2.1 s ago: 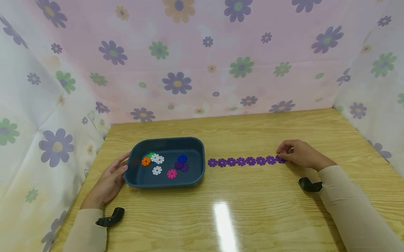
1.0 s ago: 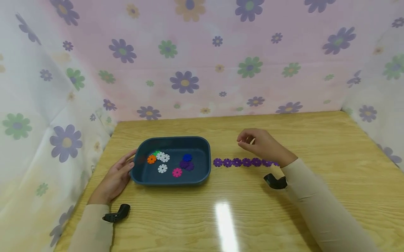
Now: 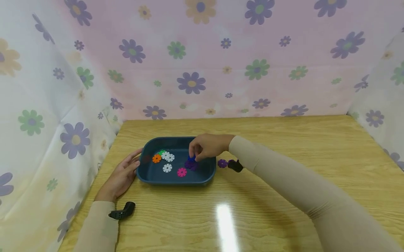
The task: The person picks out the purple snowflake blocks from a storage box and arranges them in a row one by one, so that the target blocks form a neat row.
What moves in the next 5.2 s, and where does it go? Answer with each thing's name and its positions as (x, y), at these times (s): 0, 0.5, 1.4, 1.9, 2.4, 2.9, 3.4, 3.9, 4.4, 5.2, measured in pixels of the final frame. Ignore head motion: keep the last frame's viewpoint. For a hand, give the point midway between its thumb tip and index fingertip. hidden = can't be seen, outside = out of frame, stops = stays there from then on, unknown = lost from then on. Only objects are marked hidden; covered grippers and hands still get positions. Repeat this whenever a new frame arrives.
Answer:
purple snowflake block: (189, 164) (188, 163) hidden hidden hidden (186, 142) (234, 138) (277, 137) (298, 140) (300, 158)
right hand: (197, 160) (191, 162) (189, 164) (191, 164) (189, 166) (191, 143) (237, 138) (282, 137) (301, 138) (303, 157)

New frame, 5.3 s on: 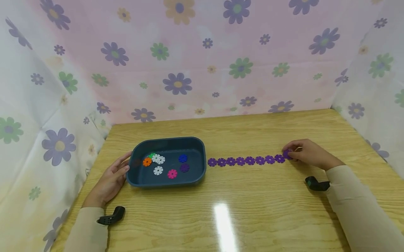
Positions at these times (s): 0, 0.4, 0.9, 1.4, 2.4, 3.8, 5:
right hand: (289, 153) (291, 154) (290, 153) (278, 141) (194, 149) (181, 167) (177, 168)

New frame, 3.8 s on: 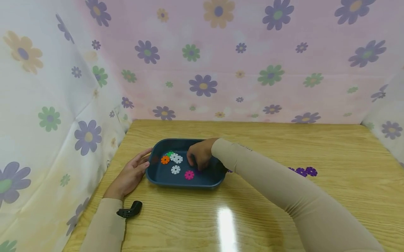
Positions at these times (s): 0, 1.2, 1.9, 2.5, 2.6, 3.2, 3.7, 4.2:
purple snowflake block: hidden hidden hidden hidden hidden (219, 140) (293, 153) hidden
right hand: (200, 170) (196, 170) (195, 170) (194, 167) (194, 167) (225, 141) (300, 154) unknown

